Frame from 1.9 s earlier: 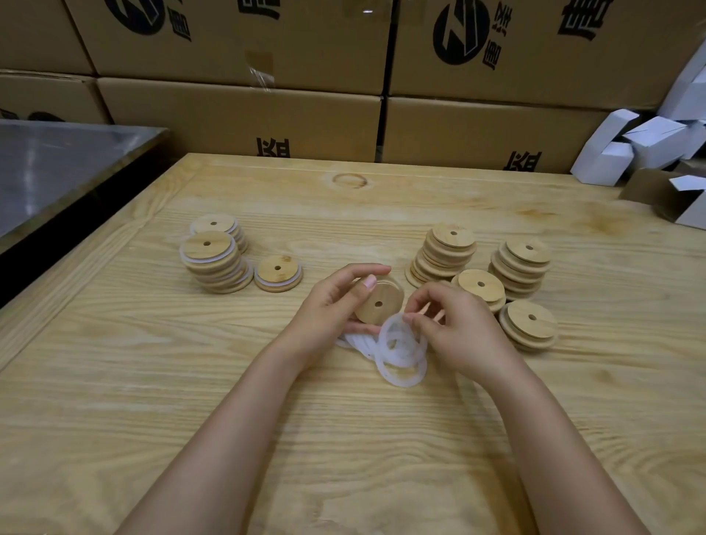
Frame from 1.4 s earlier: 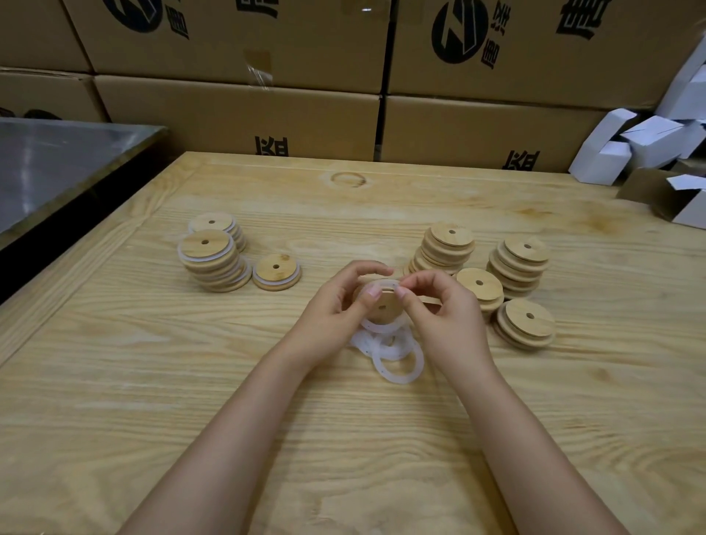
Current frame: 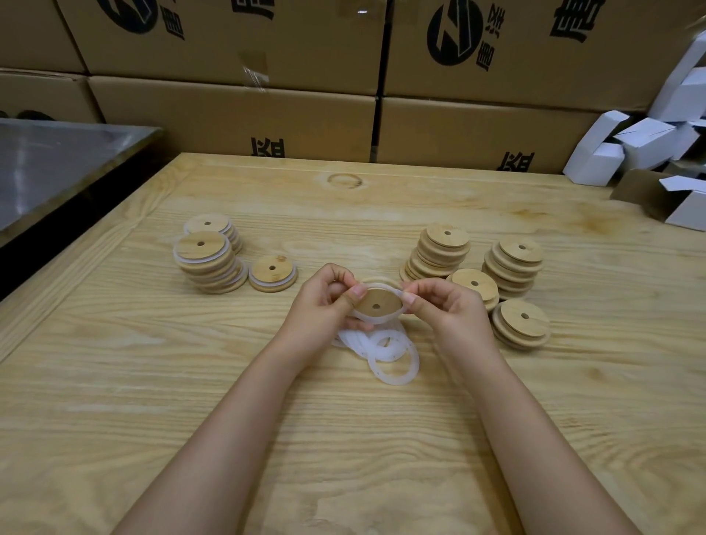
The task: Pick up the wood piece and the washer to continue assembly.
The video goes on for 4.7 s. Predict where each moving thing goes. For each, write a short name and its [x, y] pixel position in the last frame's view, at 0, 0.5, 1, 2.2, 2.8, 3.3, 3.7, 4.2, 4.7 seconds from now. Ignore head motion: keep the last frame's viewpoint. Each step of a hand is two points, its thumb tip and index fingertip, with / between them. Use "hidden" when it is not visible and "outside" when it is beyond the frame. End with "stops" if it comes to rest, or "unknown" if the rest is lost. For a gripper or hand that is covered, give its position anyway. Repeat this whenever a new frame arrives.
round wooden lid with hole: [376, 303] [376, 305] [374, 304] [364, 294] [363, 304] [358, 296] [376, 305] [373, 308] [368, 302]
white silicone washer ring: [378, 303] [378, 303] [375, 304] [365, 293] [364, 305] [360, 297] [377, 305] [373, 308] [370, 303]
left hand: [363, 286]/[356, 288] [365, 291]/[352, 292] [359, 288]/[351, 293] [347, 288]/[356, 281] [363, 291]/[368, 283] [351, 283]/[359, 273] [367, 297]/[364, 293] [367, 295]/[371, 291] [357, 291]/[368, 281]
right hand: [402, 295]/[401, 298] [399, 294]/[397, 293] [399, 295]/[397, 296] [390, 289]/[391, 290] [381, 289]/[384, 290] [385, 289]/[389, 293] [396, 284]/[395, 284] [388, 292]/[386, 289] [390, 289]/[389, 288]

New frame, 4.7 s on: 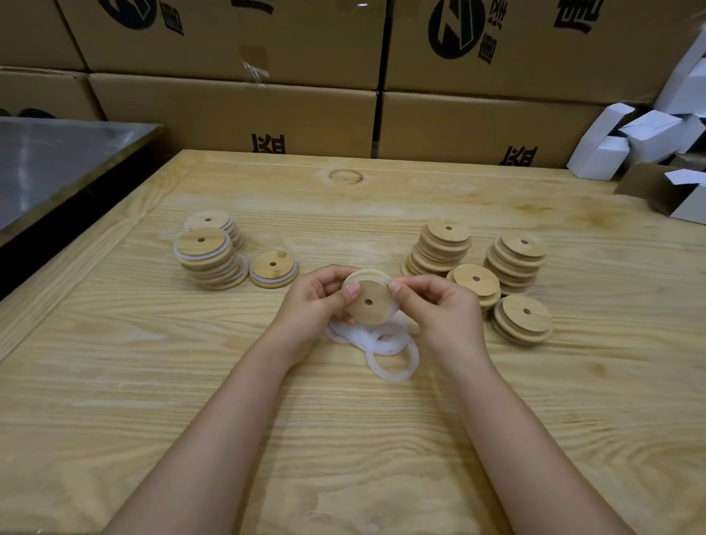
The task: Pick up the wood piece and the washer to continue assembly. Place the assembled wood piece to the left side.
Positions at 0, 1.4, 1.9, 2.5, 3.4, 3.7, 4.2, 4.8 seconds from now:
round wooden lid with hole: [368, 298] [367, 291] [364, 293] [357, 290] [349, 283] [297, 250] [273, 259] [270, 259]
white silicone washer ring: [371, 299] [369, 289] [367, 292] [358, 292] [349, 286] [297, 253] [273, 262] [270, 263]
left hand: [358, 287]/[368, 277] [354, 276]/[357, 272] [350, 276]/[354, 273] [345, 267]/[358, 268] [342, 267]/[350, 266] [309, 268]/[279, 239] [290, 261]/[250, 248] [296, 259]/[282, 232]
right hand: [391, 284]/[390, 284] [389, 286]/[392, 281] [392, 288]/[394, 297] [394, 288]/[384, 278] [392, 293]/[386, 287] [391, 301]/[383, 296] [388, 303]/[380, 302] [445, 290]/[479, 260]

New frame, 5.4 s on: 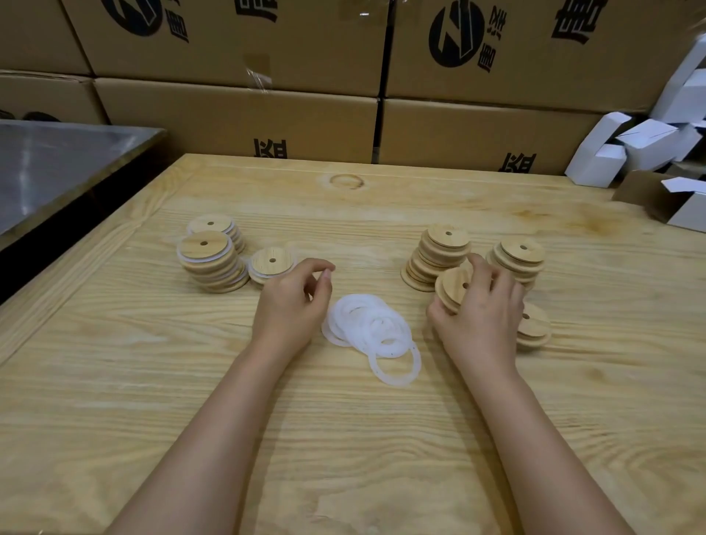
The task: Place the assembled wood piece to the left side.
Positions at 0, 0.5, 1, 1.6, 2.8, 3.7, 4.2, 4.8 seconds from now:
round wooden lid with hole: [461, 288] [377, 301] [360, 287] [370, 293] [381, 304] [381, 298] [367, 295] [374, 299]
white silicone washer ring: [395, 362] [395, 362] [392, 362] [389, 330] [381, 308] [381, 298] [367, 296] [374, 301]
left hand: [322, 273]/[331, 268] [372, 285]/[381, 285] [357, 273]/[360, 269] [364, 288]/[374, 261] [359, 287]/[354, 291] [361, 300]/[365, 281] [342, 298]/[352, 290] [368, 290]/[365, 295]
right hand: [440, 298]/[474, 256] [359, 324]/[375, 268] [378, 336]/[376, 324] [382, 309]/[384, 308] [399, 287]/[397, 286] [404, 291]/[404, 292] [394, 294]/[394, 294] [392, 288]/[393, 286]

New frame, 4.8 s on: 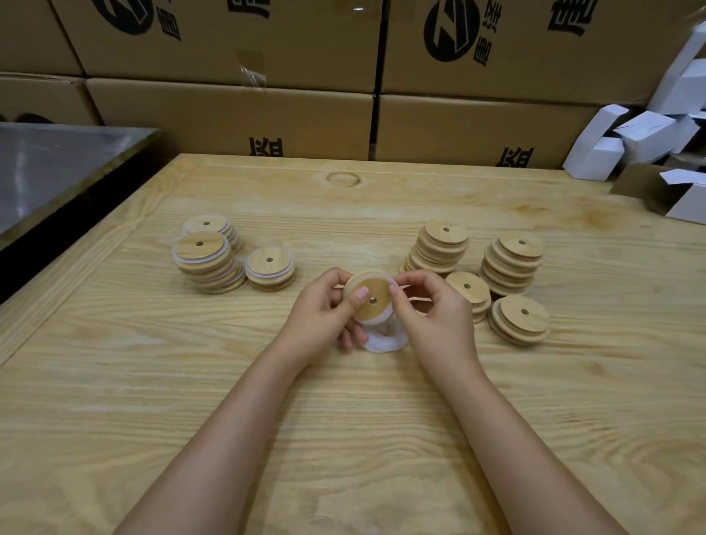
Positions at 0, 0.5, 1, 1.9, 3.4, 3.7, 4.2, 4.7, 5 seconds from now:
round wooden lid with hole: [372, 297] [368, 294] [374, 304] [374, 300] [375, 293] [371, 292] [371, 283] [366, 283] [362, 288]
white silicone washer ring: [372, 299] [371, 295] [376, 305] [376, 301] [377, 293] [374, 293] [373, 283] [369, 283] [363, 291]
left hand: [366, 288]/[363, 293] [360, 283]/[356, 290] [378, 294]/[376, 294] [366, 290]/[370, 290] [367, 290]/[364, 284] [363, 290]/[362, 283] [361, 281]/[358, 276] [356, 277]/[358, 274] [351, 273]/[356, 257]

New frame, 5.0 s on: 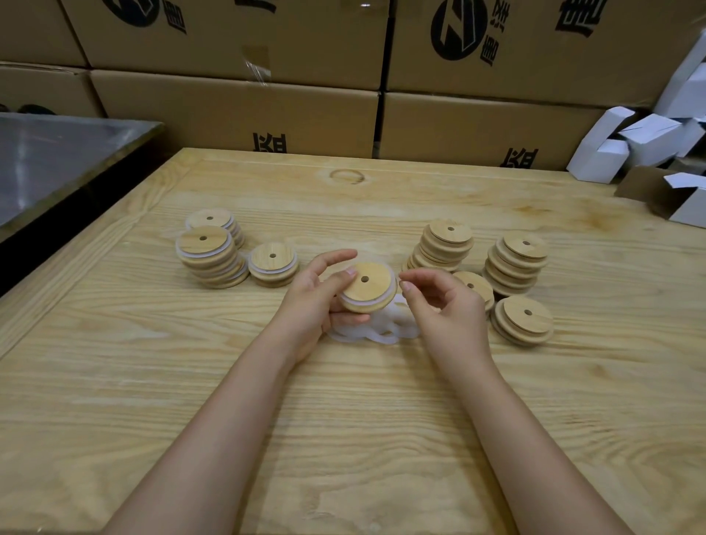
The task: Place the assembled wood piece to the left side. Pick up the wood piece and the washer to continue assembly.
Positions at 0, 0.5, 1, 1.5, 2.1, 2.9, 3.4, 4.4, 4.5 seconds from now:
round wooden lid with hole: [366, 286] [359, 294] [343, 261] [271, 257] [275, 250] stops
white silicone washer ring: [367, 289] [359, 297] [343, 264] [271, 260] [275, 253] stops
round wooden lid with hole: [450, 232] [450, 232] [450, 232] [450, 232] [450, 232] [440, 236] [351, 261] [358, 281] [358, 281]
left hand: [355, 271]/[360, 255] [350, 279]/[368, 279] [362, 277]/[337, 244] [299, 259]/[269, 252] [283, 256]/[263, 228] [309, 257]/[317, 249] [338, 254]/[355, 259] [352, 281]/[358, 258] [352, 281]/[358, 258]
right hand: [403, 285]/[396, 278] [398, 289]/[393, 291] [371, 313]/[373, 266] [374, 312]/[365, 309] [437, 281]/[436, 261] [420, 291]/[431, 258] [365, 325]/[361, 290] [408, 315]/[399, 309] [410, 312]/[401, 307]

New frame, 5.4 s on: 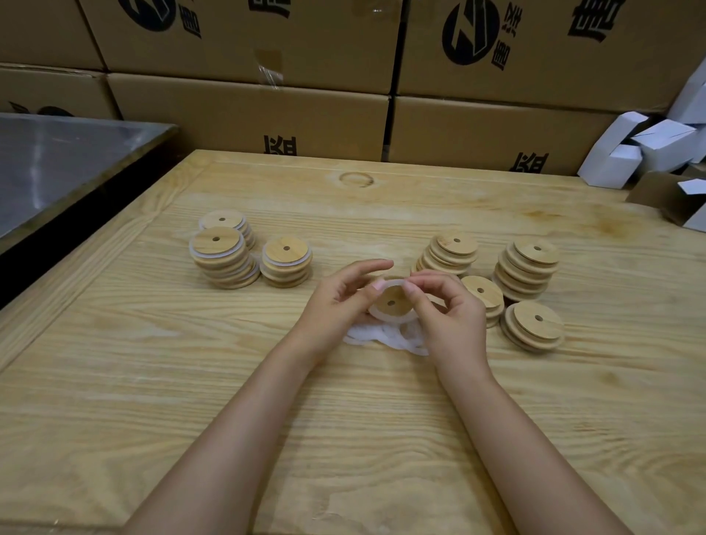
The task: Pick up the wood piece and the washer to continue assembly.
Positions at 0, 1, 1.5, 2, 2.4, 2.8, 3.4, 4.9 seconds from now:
round wooden lid with hole: [392, 300] [392, 303] [389, 303] [389, 302] [386, 301] [380, 298] [385, 286] [379, 289]
white silicone washer ring: [394, 301] [391, 303] [390, 302] [390, 305] [386, 304] [381, 298] [386, 287] [381, 293]
left hand: [389, 286]/[395, 266] [376, 284]/[372, 288] [370, 282]/[368, 286] [370, 284]/[368, 286] [368, 289]/[364, 291] [358, 292]/[375, 276] [364, 280]/[363, 267] [387, 285]/[385, 280]

